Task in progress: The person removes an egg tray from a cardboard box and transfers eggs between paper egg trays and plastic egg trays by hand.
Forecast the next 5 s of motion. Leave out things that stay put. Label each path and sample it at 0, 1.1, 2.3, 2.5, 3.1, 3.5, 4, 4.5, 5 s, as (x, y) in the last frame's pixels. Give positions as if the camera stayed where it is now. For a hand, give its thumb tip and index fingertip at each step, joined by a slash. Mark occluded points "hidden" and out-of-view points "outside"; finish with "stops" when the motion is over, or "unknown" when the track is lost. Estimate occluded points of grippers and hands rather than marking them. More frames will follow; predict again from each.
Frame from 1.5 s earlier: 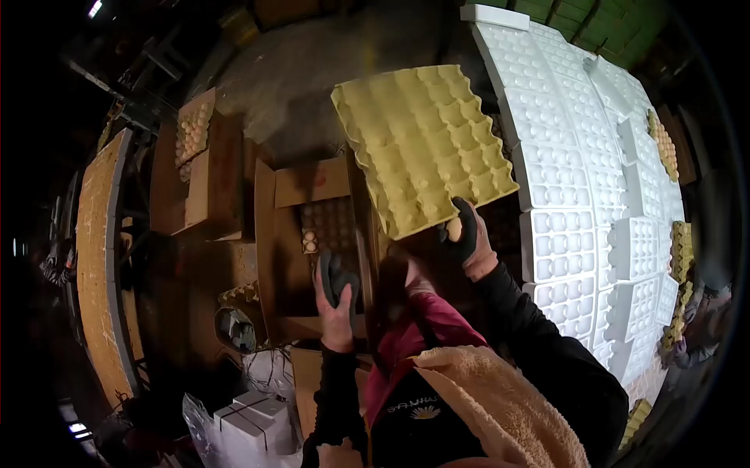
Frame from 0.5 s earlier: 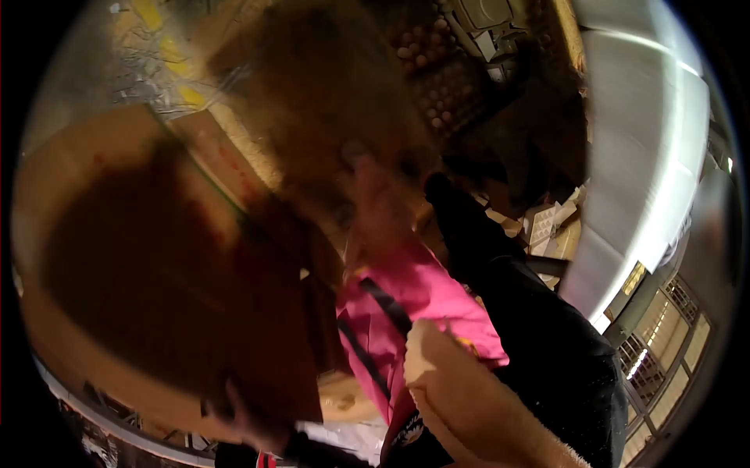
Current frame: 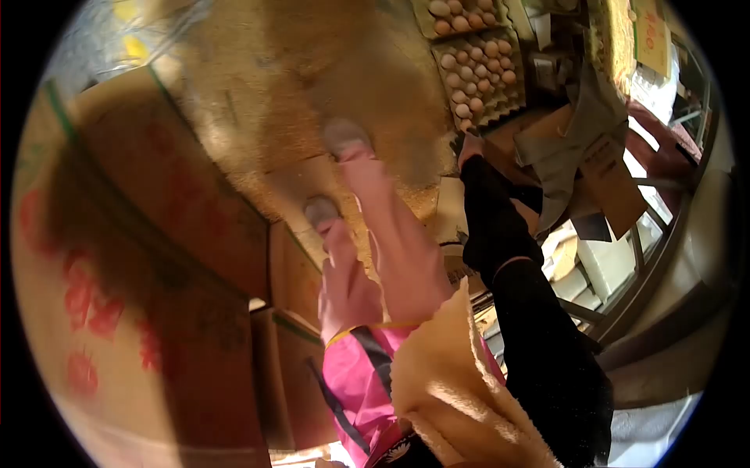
yellow paper egg tray: hidden (49, 308) (50, 328) hidden outside (630, 404) (631, 355) (623, 369) (623, 369)

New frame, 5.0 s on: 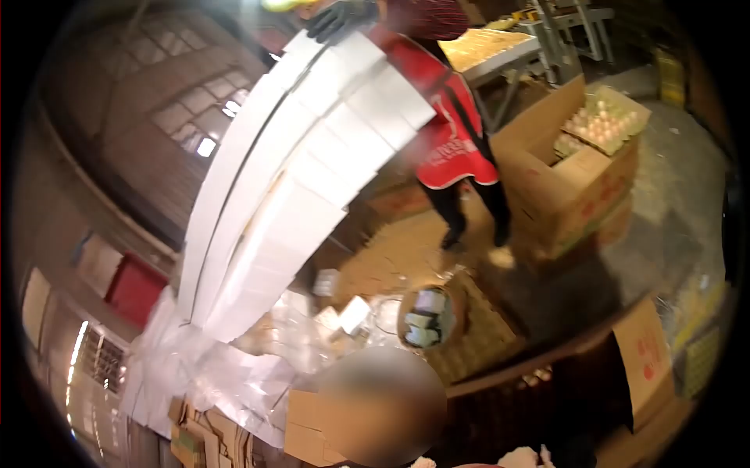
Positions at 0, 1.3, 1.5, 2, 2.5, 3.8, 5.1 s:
yellow paper egg tray: (536, 377) (530, 443) outside hidden hidden hidden hidden
left hand: (467, 255)/(456, 248) (479, 429)/(488, 427) outside unknown
right hand: (564, 361)/(567, 356) (592, 421)/(594, 414) unknown

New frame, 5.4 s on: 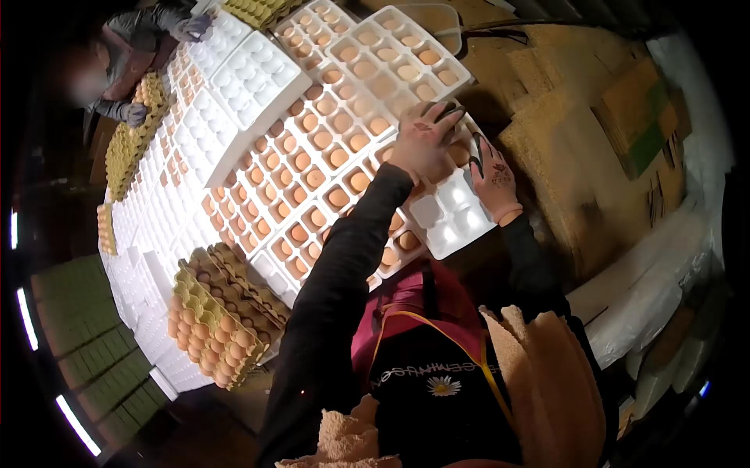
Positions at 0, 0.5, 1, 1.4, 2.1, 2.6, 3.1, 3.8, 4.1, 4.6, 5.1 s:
handful of brown eggs: hidden (166, 346) (173, 332) (181, 360) (183, 346) (222, 331) (426, 216) hidden hidden hidden hidden
handful of brown eggs: hidden hidden (147, 314) (152, 323) (169, 329) (314, 279) (484, 214) hidden hidden hidden hidden
handful of brown eggs: hidden hidden hidden hidden hidden hidden hidden hidden hidden (171, 328) (157, 333)
left hand: (441, 135)/(450, 112) (165, 332)/(152, 332) (172, 337)/(166, 330) (172, 355)/(180, 359) (186, 340)/(184, 344) (238, 359)/(222, 325) (443, 228)/(449, 204) (337, 283)/(322, 262) (206, 363)/(188, 351) (165, 364)/(161, 354) (179, 371)/(169, 356)
right hand: (472, 162)/(481, 139) (256, 258)/(239, 243) (151, 320)/(145, 309) (150, 329)/(150, 320) (168, 341)/(162, 322) (314, 274)/(296, 253) (487, 191)/(499, 159) (425, 70)/(427, 59) (253, 197)/(241, 179) (168, 332)/(168, 320) (153, 338)/(152, 327)

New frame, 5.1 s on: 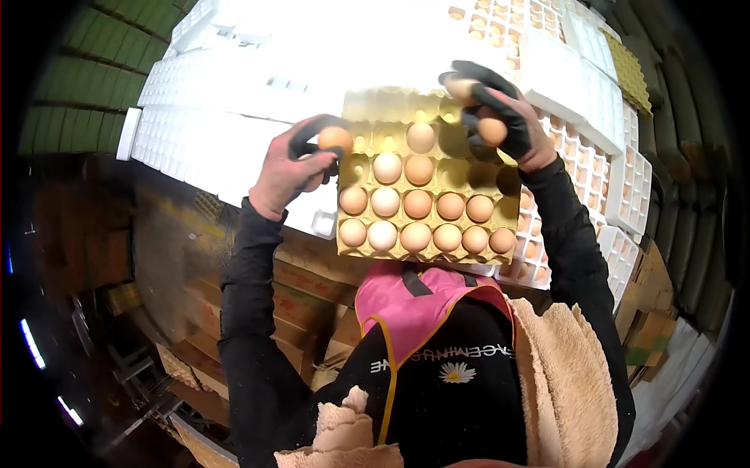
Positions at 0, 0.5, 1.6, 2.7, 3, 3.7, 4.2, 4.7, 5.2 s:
white plastic egg tray: (553, 73) (553, 73) (553, 73) (553, 73) (553, 73) (553, 73) (553, 73) (553, 73) (584, 154)
handful of brown eggs: (333, 140) (434, 108) (616, 108) hidden hidden hidden hidden hidden hidden
handful of brown eggs: (478, 111) (565, 112) hidden hidden hidden hidden hidden hidden hidden
handful of brown eggs: hidden hidden hidden (291, 216) (340, 202) (495, 140) (600, 79) hidden hidden
handful of brown eggs: hidden hidden hidden (493, 192) (433, 168) (630, 116) (617, 84) hidden hidden
left hand: (342, 161)/(344, 125) (446, 156)/(441, 115) (625, 116)/(634, 105) (272, 192)/(288, 193) (362, 203)/(332, 195) (495, 181)/(505, 137) (595, 83)/(602, 79) (617, 50)/(625, 42) (503, 57)/(508, 24)
right hand: (471, 104)/(449, 85) (584, 103)/(550, 89) (653, 146)/(656, 135) (483, 199)/(465, 163) (430, 172)/(431, 158) (640, 112)/(629, 105) (618, 75)/(622, 67) (613, 77)/(617, 66) (594, 214)/(591, 194)

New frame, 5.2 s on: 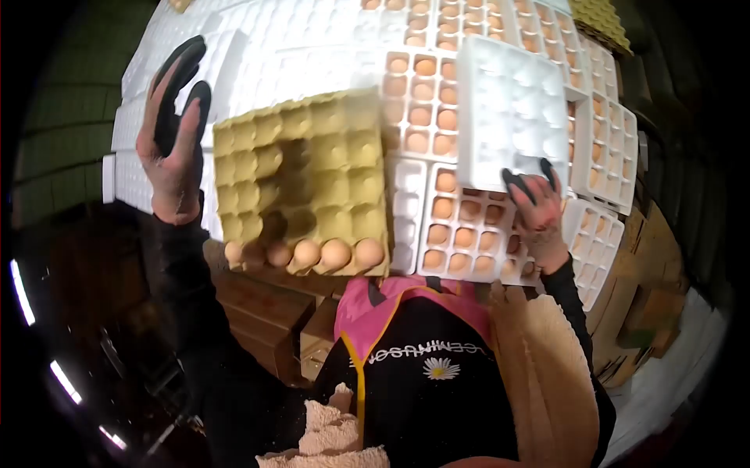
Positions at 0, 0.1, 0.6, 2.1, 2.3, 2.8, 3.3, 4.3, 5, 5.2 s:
yellow paper egg tray: (301, 185) (301, 185) (301, 185) (301, 185) (301, 185) (301, 185) (304, 189) (182, 179) stops
white plastic egg tray: (512, 115) (541, 141) (549, 142) stops
handful of brown eggs: (321, 254) (321, 254) (300, 263) (544, 120) (532, 107) hidden hidden hidden hidden hidden
handful of brown eggs: (369, 253) (369, 253) (364, 261) (568, 131) (593, 107) hidden hidden hidden hidden hidden
handful of brown eggs: hidden hidden hidden hidden hidden hidden hidden (272, 132) (209, 124) (241, 146)
handful of brown eggs: hidden hidden hidden hidden hidden hidden hidden (313, 112) (289, 91) (413, 147)
left hand: (198, 99)/(193, 57) (186, 170)/(178, 133) (310, 279)/(312, 259) (538, 142)/(545, 123) (528, 117)/(543, 105) (584, 117)/(596, 97) (212, 213)/(211, 198) (287, 127)/(294, 99) (224, 147)/(224, 121) (236, 168)/(244, 139)
right hand: (521, 198)/(509, 173) (537, 215)/(529, 189) (363, 285)/(363, 246) (572, 136)/(579, 122) (584, 107)/(596, 90) (626, 131)/(635, 113) (339, 208)/(347, 176) (315, 112)/(318, 87) (300, 68)/(274, 83) (466, 128)/(409, 116)

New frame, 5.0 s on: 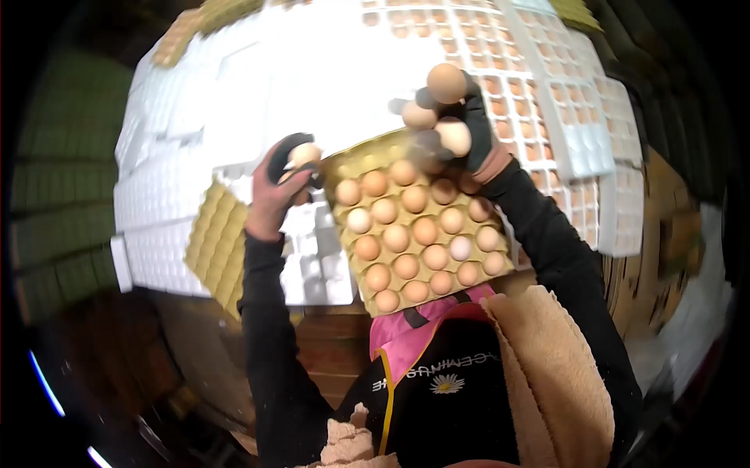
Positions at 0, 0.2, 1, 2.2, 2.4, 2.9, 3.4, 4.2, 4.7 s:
white plastic egg tray: (240, 99) (240, 99) (240, 99) (478, 45) (497, 59) stops
handful of brown eggs: (304, 161) (343, 184) (586, 138) hidden hidden hidden hidden hidden hidden
handful of brown eggs: (441, 111) (547, 151) (614, 126) hidden hidden hidden hidden hidden hidden
handful of brown eggs: hidden hidden hidden hidden hidden (421, 165) (427, 199) (492, 99) (511, 52)
handful of brown eggs: hidden hidden hidden hidden hidden (469, 152) (502, 177) (557, 107) (533, 68)
left hand: (332, 186)/(324, 156) (339, 211)/(346, 175) (594, 147)/(600, 135) (517, 90)/(519, 73) (533, 110)/(531, 107) (436, 172)/(435, 133) (448, 205)/(437, 183) (491, 136)/(499, 102) (517, 54)/(524, 41)
right hand: (453, 89)/(417, 103) (574, 131)/(542, 128) (614, 130)/(620, 115) (561, 164)/(562, 142) (578, 168)/(580, 146) (473, 160)/(463, 131) (508, 181)/(492, 143) (572, 100)/(548, 92) (528, 56)/(538, 42)

